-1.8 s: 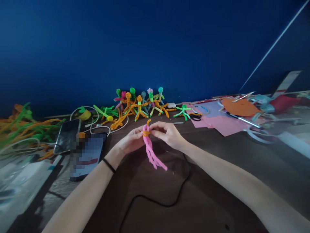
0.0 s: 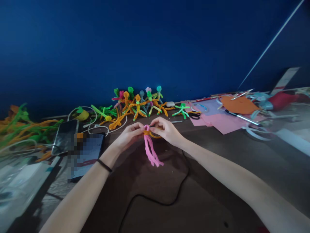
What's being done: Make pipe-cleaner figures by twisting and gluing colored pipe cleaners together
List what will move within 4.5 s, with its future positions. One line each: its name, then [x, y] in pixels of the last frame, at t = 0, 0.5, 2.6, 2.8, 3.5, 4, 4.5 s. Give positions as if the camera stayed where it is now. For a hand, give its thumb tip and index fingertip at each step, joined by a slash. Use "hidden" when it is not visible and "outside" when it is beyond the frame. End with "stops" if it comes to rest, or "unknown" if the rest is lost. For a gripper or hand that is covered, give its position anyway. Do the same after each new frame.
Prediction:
pink and orange pipe-cleaner figure: [148, 140] [148, 139] hidden [128, 128] [136, 134] stops
black hot glue gun: hidden hidden [164, 115] [169, 114] [158, 123] [158, 124] [157, 125]
right hand: [149, 129]/[150, 128] [150, 127]/[150, 131] [165, 118]/[171, 116] [168, 115]/[172, 117] [158, 130]/[158, 128] [157, 132]/[158, 128] [157, 133]/[159, 127]

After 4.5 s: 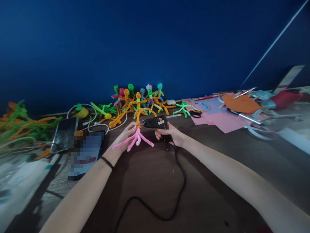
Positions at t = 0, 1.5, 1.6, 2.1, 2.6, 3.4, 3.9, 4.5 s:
pink and orange pipe-cleaner figure: [138, 133] [128, 125] [128, 126] [135, 130] [145, 137] stops
black hot glue gun: [158, 123] [163, 123] [163, 123] [165, 123] [165, 124] hidden hidden hidden
left hand: [138, 127]/[137, 124] [131, 120]/[128, 122] [130, 119]/[127, 122] [135, 122]/[134, 122] [146, 131]/[142, 131] [151, 132]/[145, 132] [147, 130]/[144, 130] [151, 130]/[150, 127]
right hand: [158, 132]/[160, 126] [164, 118]/[164, 124] [164, 119]/[164, 124] [165, 119]/[173, 124] [166, 115]/[166, 119] [153, 129]/[158, 131] [153, 129]/[151, 129] [154, 126]/[155, 129]

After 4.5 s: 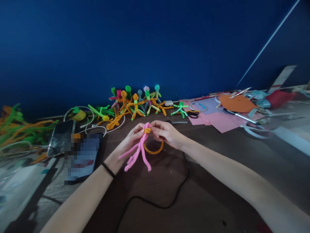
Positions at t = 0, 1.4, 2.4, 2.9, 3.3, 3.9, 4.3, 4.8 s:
pink and orange pipe-cleaner figure: [144, 139] [145, 140] [146, 139] [148, 138] [148, 138] [142, 134] [140, 134] [143, 135]
black hot glue gun: hidden hidden hidden hidden hidden [165, 125] [159, 119] [162, 124]
left hand: [147, 132]/[146, 129] [148, 130]/[145, 132] [148, 130]/[146, 130] [149, 129]/[147, 131] [151, 131]/[147, 132] [140, 127]/[138, 128] [137, 127]/[137, 126] [140, 129]/[140, 127]
right hand: [150, 128]/[151, 131] [149, 129]/[151, 131] [151, 129]/[150, 130] [150, 129]/[153, 131] [150, 129]/[152, 131] [162, 125]/[173, 131] [160, 121]/[161, 125] [163, 126]/[162, 128]

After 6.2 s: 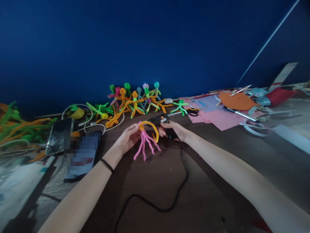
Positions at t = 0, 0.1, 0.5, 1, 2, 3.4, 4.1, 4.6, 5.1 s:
pink and orange pipe-cleaner figure: [143, 133] [143, 133] [143, 133] [143, 134] [145, 135] [149, 140] [152, 134] [152, 136] [149, 138]
left hand: [141, 127]/[140, 127] [141, 127]/[140, 127] [141, 127]/[139, 126] [140, 127]/[139, 126] [145, 126]/[143, 128] [145, 131]/[146, 129] [148, 124]/[147, 127] [149, 127]/[146, 128] [147, 129]/[147, 128]
right hand: [160, 124]/[164, 130] [160, 124]/[164, 129] [160, 120]/[159, 122] [157, 122]/[168, 129] [149, 125]/[155, 129] [151, 129]/[149, 129] [152, 125]/[152, 127] [150, 127]/[152, 127] [150, 127]/[149, 126]

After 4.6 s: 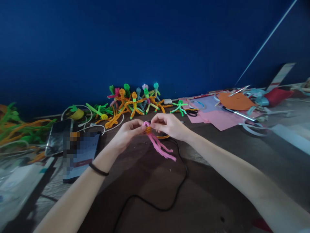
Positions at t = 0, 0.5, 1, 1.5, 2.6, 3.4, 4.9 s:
pink and orange pipe-cleaner figure: [151, 136] [149, 138] [150, 135] [152, 137] [142, 130] stops
black hot glue gun: hidden hidden hidden hidden [159, 122] [165, 105] [159, 116]
left hand: [148, 127]/[145, 129] [146, 129]/[146, 128] [142, 122]/[141, 123] [151, 129]/[148, 131] [139, 123]/[136, 124] [137, 125]/[136, 125] [138, 126]/[136, 127]
right hand: [150, 127]/[151, 128] [149, 127]/[148, 127] [151, 126]/[151, 127] [150, 127]/[150, 129] [159, 130]/[164, 132] [165, 120]/[162, 114] [159, 131]/[161, 129]

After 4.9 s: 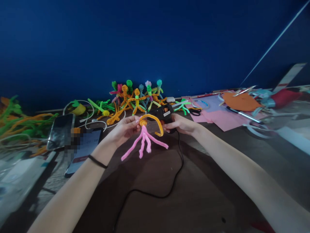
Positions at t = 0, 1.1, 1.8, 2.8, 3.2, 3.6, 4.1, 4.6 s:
pink and orange pipe-cleaner figure: [144, 129] [149, 132] [152, 134] [150, 139] [153, 134] [154, 133] [152, 138] [155, 133]
black hot glue gun: [163, 113] [164, 124] [165, 127] hidden hidden hidden hidden hidden
left hand: [141, 123]/[139, 124] [146, 124]/[143, 126] [151, 125]/[148, 129] [152, 128]/[150, 128] [147, 120]/[145, 122] [155, 125]/[151, 126] [151, 126]/[151, 127] [149, 120]/[148, 123]
right hand: [163, 128]/[165, 127] [161, 120]/[170, 129] [155, 124]/[159, 127] [157, 129]/[155, 128] [156, 125]/[155, 124] [155, 125]/[154, 125] [155, 127]/[155, 125] [155, 123]/[156, 124]

